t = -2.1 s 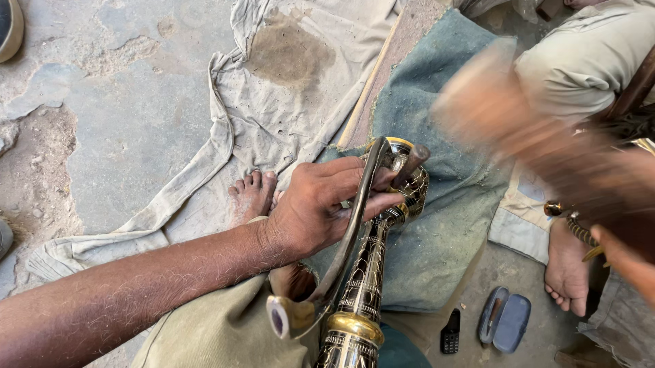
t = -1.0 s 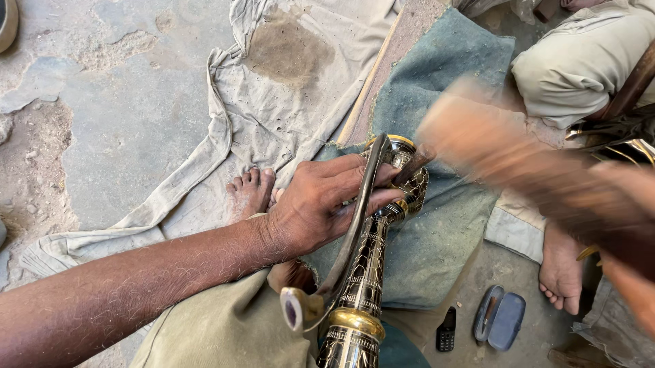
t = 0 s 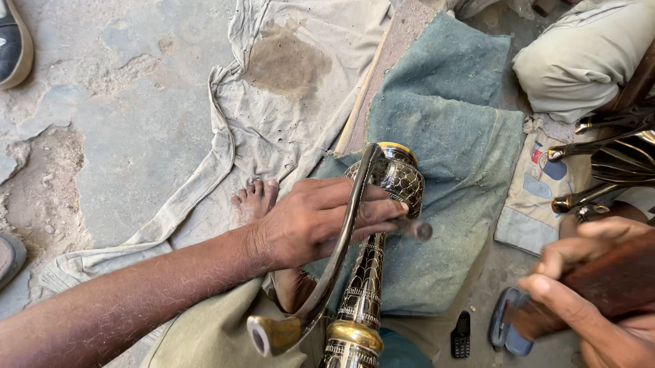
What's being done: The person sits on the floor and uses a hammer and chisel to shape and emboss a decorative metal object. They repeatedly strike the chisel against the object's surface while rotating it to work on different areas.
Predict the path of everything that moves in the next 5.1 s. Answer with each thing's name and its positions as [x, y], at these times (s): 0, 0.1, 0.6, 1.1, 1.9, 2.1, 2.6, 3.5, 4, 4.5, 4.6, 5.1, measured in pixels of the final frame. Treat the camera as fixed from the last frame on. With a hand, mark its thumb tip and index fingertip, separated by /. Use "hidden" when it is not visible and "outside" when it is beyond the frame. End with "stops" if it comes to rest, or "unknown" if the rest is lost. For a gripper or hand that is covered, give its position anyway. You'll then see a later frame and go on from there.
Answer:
wooden mallet stick: [599, 286] [628, 271] [539, 212] [552, 202] [568, 181] [597, 270] [384, 247] [453, 166] [434, 216] [511, 269] [493, 256] [534, 210]
small metal chisel: [412, 227] [407, 195] [404, 195] [415, 187] [416, 191] [384, 172] [309, 128] [298, 184] [280, 164] [403, 171] [409, 162] [389, 152]
engraved black and gold metal ewer: [366, 261] [366, 261] [366, 261] [366, 261] [366, 261] [366, 261] [356, 250] [330, 206] [303, 218] [278, 254] stops
left hand: [378, 232]/[395, 204] [380, 224]/[393, 190] [385, 221]/[392, 190] [391, 218]/[401, 183] [384, 216]/[393, 188] [326, 198]/[330, 175] [296, 133]/[306, 155] [300, 189]/[295, 201] [276, 180]/[276, 178] [387, 202]/[384, 185] [393, 195]/[399, 170] [383, 182]/[386, 155]
right hand: [549, 280]/[571, 246] [559, 277]/[580, 245] [570, 271]/[587, 248] [585, 273]/[595, 257] [578, 248]/[582, 229] [505, 307]/[519, 287] [365, 314]/[362, 283] [252, 168]/[269, 145] [383, 292]/[389, 254] [419, 316]/[443, 282] [439, 313]/[461, 285] [494, 273]/[510, 246]

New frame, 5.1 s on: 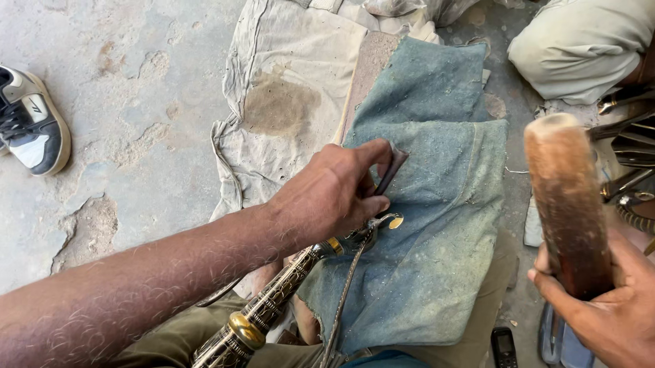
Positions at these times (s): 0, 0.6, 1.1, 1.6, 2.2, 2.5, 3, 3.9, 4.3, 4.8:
wooden mallet stick: [569, 204] [516, 210] [597, 189] [535, 209] [529, 217] [625, 193] [526, 227] [551, 228] [506, 230] [621, 299]
small metal chisel: [390, 172] [415, 193] [412, 191] [416, 194] [423, 198] [422, 197] [424, 198] [435, 205] [411, 211] [408, 218]
left hand: [389, 202]/[388, 175] [398, 220]/[410, 184] [400, 219]/[416, 181] [399, 219]/[418, 183] [403, 221]/[426, 183] [400, 224]/[423, 186] [401, 223]/[425, 188] [414, 225]/[443, 196] [392, 229]/[413, 203] [387, 233]/[410, 211]
right hand: [536, 280]/[548, 248] [559, 255]/[553, 221] [556, 261]/[565, 220] [552, 264]/[563, 222] [553, 267]/[563, 224] [553, 264]/[564, 221] [554, 263]/[562, 222] [574, 265]/[593, 223] [548, 276]/[561, 239] [553, 271]/[576, 258]

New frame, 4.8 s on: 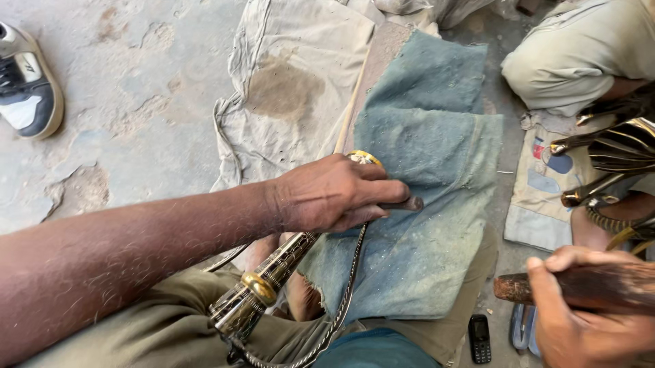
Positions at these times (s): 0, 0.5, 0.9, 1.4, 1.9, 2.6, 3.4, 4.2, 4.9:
wooden mallet stick: [588, 287] [548, 278] [559, 172] [502, 209] [548, 186] [537, 211] [604, 241] [613, 263] [592, 311]
small metal chisel: [403, 204] [399, 163] [391, 163] [399, 171] [405, 172] [414, 183] [420, 198] [422, 206] [424, 205]
left hand: [383, 218]/[406, 199] [396, 189]/[400, 158] [388, 188]/[387, 162] [389, 196]/[395, 164] [399, 198]/[407, 165] [395, 206]/[408, 176] [400, 214]/[423, 187] [400, 220]/[423, 196] [406, 218]/[422, 199]
right hand: [531, 262]/[552, 250] [486, 267]/[506, 249] [512, 243]/[526, 203] [517, 253]/[521, 199] [524, 253]/[538, 208] [531, 263]/[551, 210] [525, 274]/[547, 225] [536, 265]/[567, 222] [560, 265]/[583, 238]

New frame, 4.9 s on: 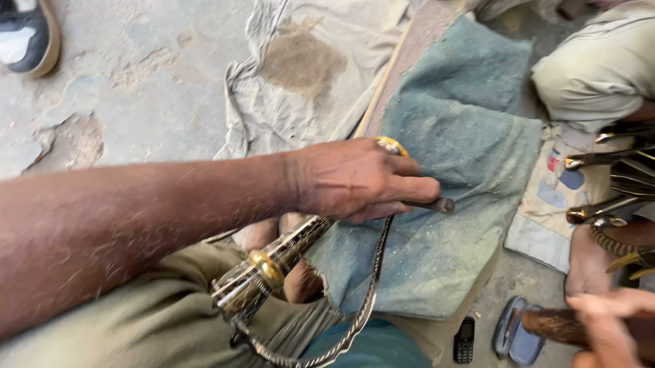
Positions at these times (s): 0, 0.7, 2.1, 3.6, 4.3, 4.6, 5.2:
wooden mallet stick: [578, 329] [566, 339] [506, 259] [546, 256] [506, 225] [498, 218] [488, 215]
small metal chisel: [432, 204] [400, 164] [433, 221] [422, 203] [414, 196] [406, 196] [396, 189]
left hand: [411, 215]/[431, 198] [387, 191]/[384, 179] [401, 230]/[457, 209] [396, 222]/[436, 193] [390, 215]/[425, 184] [391, 215]/[416, 189] [388, 210]/[418, 178]
right hand: [553, 281]/[583, 258] [487, 282]/[498, 277] [488, 301]/[515, 286] [513, 301]/[543, 283] [508, 290]/[535, 265] [498, 274]/[529, 248] [502, 273]/[535, 252]

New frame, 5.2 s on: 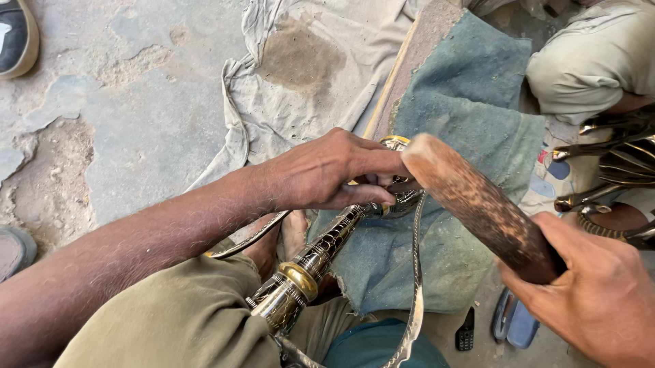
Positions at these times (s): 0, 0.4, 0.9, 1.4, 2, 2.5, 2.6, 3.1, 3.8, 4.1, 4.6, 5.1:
wooden mallet stick: [483, 208] [479, 207] [494, 188] [579, 205] [597, 302] [559, 250] [507, 246] [602, 220] [491, 224] [601, 207] [498, 222] [600, 209]
small metal chisel: [399, 186] [400, 185] [401, 184] [393, 174] [432, 198] [434, 209] [424, 206] [436, 209] [420, 203] [442, 206] [425, 202] [440, 203]
left hand: [392, 207]/[420, 174] [390, 206]/[416, 174] [384, 205]/[408, 174] [388, 203]/[409, 173] [415, 220]/[427, 191] [411, 225]/[441, 203] [414, 225]/[445, 202] [416, 226]/[449, 207] [418, 224]/[454, 202] [418, 223]/[454, 199] [420, 224]/[459, 196] [419, 221]/[456, 195]
right hand: [498, 262]/[529, 241] [499, 255]/[519, 223] [493, 250]/[521, 212] [508, 281]/[530, 262] [523, 309]/[558, 276] [513, 293]/[540, 260] [511, 285]/[542, 245] [510, 267]/[543, 238] [504, 262]/[533, 222] stops

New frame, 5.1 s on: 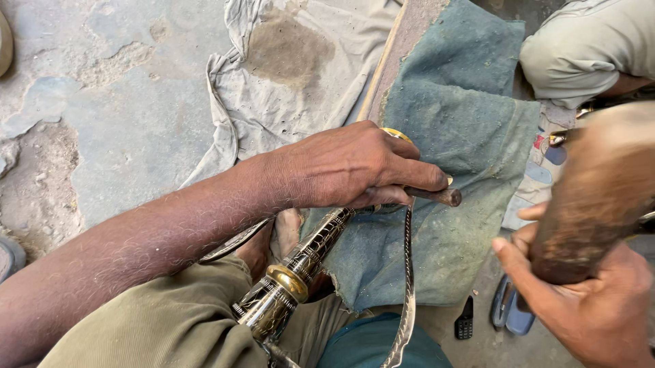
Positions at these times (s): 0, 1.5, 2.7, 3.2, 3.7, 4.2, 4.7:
wooden mallet stick: [599, 194] [507, 215] [572, 208] [542, 212] [615, 192] [599, 259] [560, 280]
small metal chisel: [436, 195] [418, 184] [432, 178] [430, 177] [428, 171] [427, 161] [353, 89]
left hand: [414, 214]/[452, 186] [415, 203]/[446, 176] [413, 196]/[446, 165] [411, 194]/[440, 162] [409, 194]/[438, 160] [409, 188]/[425, 158] [363, 141]/[354, 106]
right hand: [504, 249]/[528, 212] [515, 252]/[534, 218] [537, 249]/[554, 218] [538, 248]/[556, 212] [549, 247]/[551, 235] [563, 243]/[569, 227] [503, 257]/[533, 249]

